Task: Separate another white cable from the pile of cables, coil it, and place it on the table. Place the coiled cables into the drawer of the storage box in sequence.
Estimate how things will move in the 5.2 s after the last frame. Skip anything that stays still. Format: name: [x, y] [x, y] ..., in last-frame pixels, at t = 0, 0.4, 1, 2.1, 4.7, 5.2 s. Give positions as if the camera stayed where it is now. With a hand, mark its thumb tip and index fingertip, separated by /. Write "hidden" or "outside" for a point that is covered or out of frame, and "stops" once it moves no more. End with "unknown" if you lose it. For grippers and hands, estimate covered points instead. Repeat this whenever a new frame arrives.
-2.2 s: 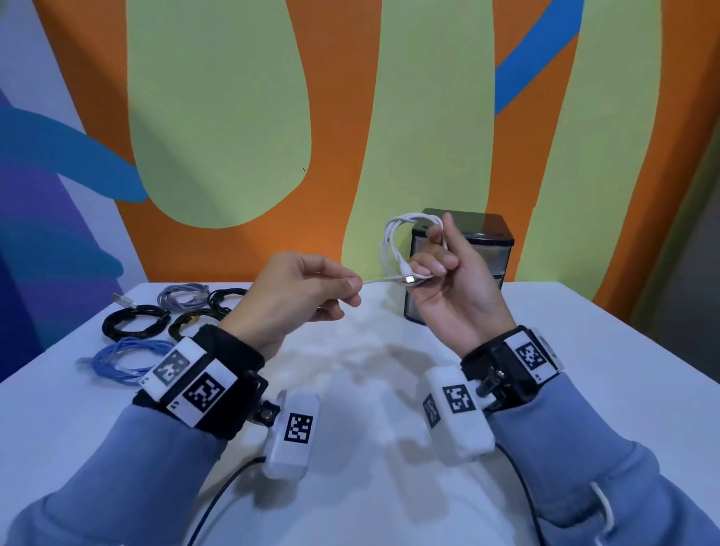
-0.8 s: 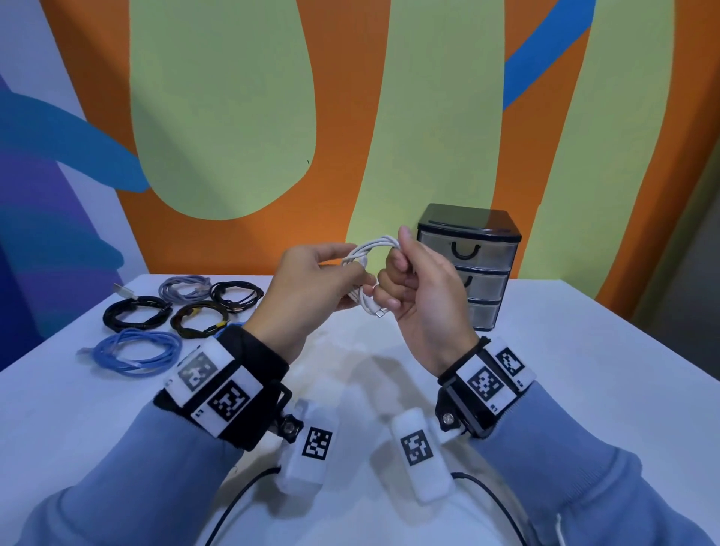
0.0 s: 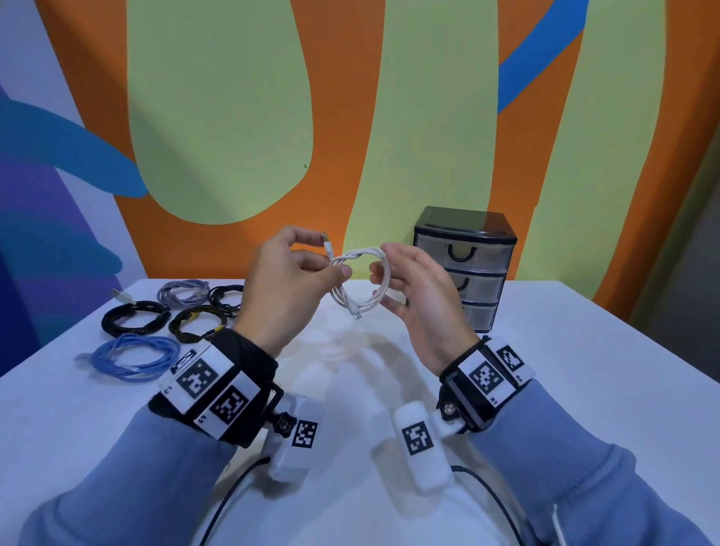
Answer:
white coiled cable: [360, 279] [361, 293] [354, 288] [347, 351] hidden hidden
left hand: [356, 266]/[329, 243] [350, 281]/[330, 260] [341, 272]/[320, 253] [385, 317]/[399, 268] unknown
right hand: [389, 252]/[380, 251] [347, 294]/[357, 276] [350, 296]/[363, 271] [467, 240]/[433, 222] unknown

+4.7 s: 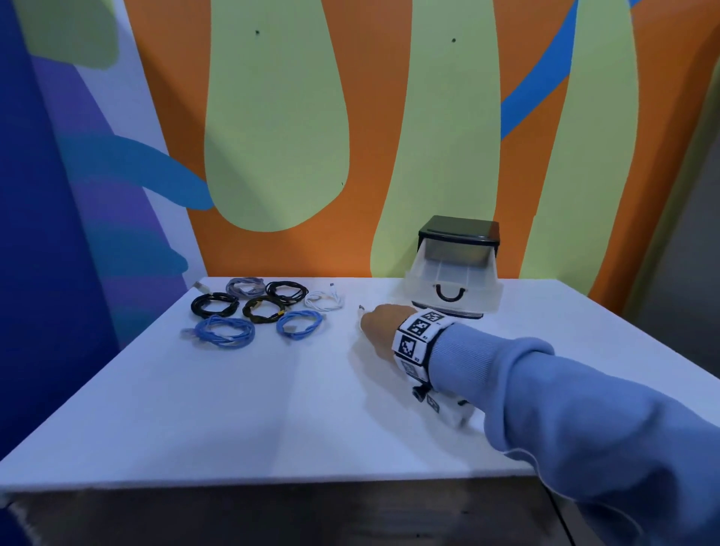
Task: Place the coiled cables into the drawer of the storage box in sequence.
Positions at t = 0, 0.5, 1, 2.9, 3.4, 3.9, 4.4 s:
small white coiled cable: [324, 299] [324, 299] [324, 299] hidden hidden hidden [448, 281]

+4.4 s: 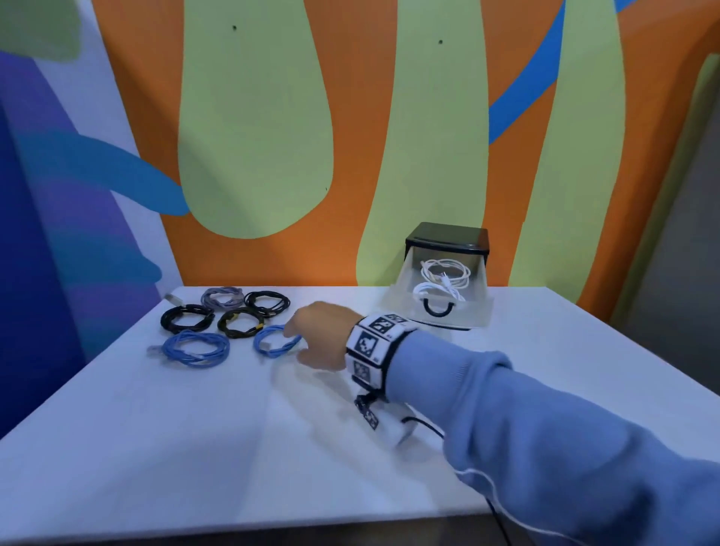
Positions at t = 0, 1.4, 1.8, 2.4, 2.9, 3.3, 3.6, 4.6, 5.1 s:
translucent drawer with black handle: [439, 305] [439, 305] [439, 305] [446, 287] [453, 265] [432, 262] stops
translucent drawer with black handle: hidden hidden hidden hidden [456, 287] [447, 286] [445, 291] [430, 333] [430, 333]

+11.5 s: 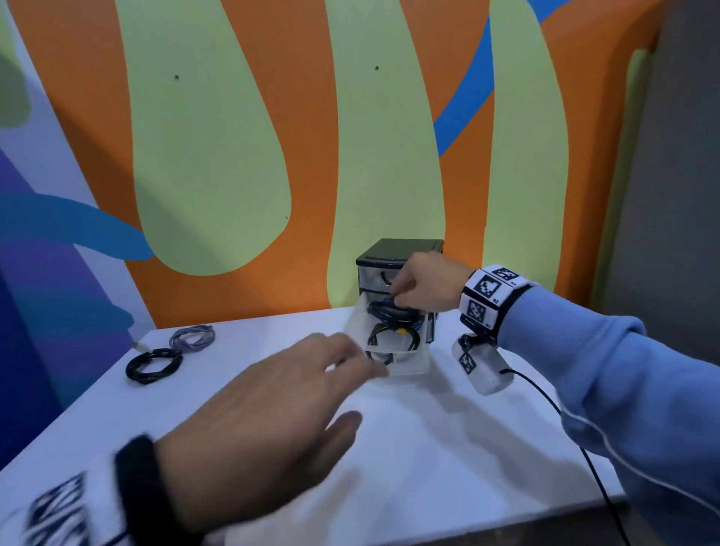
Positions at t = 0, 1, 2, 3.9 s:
translucent drawer with black handle: [389, 356] [403, 309] [394, 305] [394, 305]
translucent drawer with black handle: hidden [427, 330] [403, 324] [207, 381]

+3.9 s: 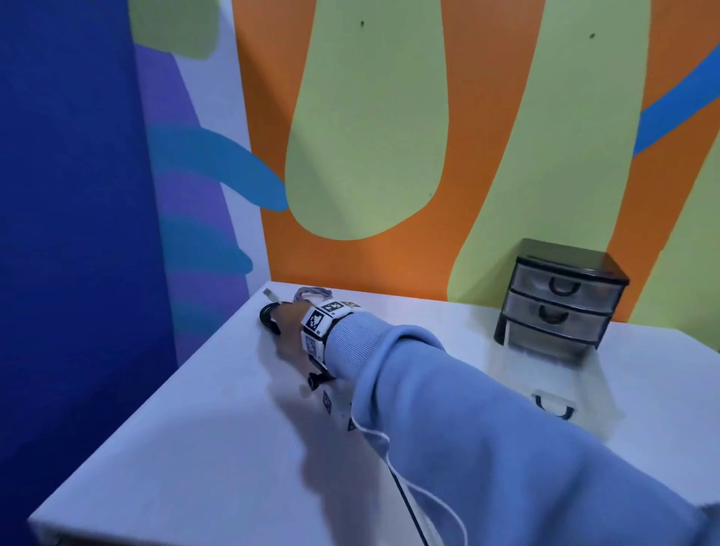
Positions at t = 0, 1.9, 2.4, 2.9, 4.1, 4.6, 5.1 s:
gray coiled cable: [313, 294] [313, 294] hidden hidden [572, 378] stops
translucent drawer with black handle: [554, 400] [554, 400] [554, 400] [554, 400] [554, 400] [587, 410] [577, 378]

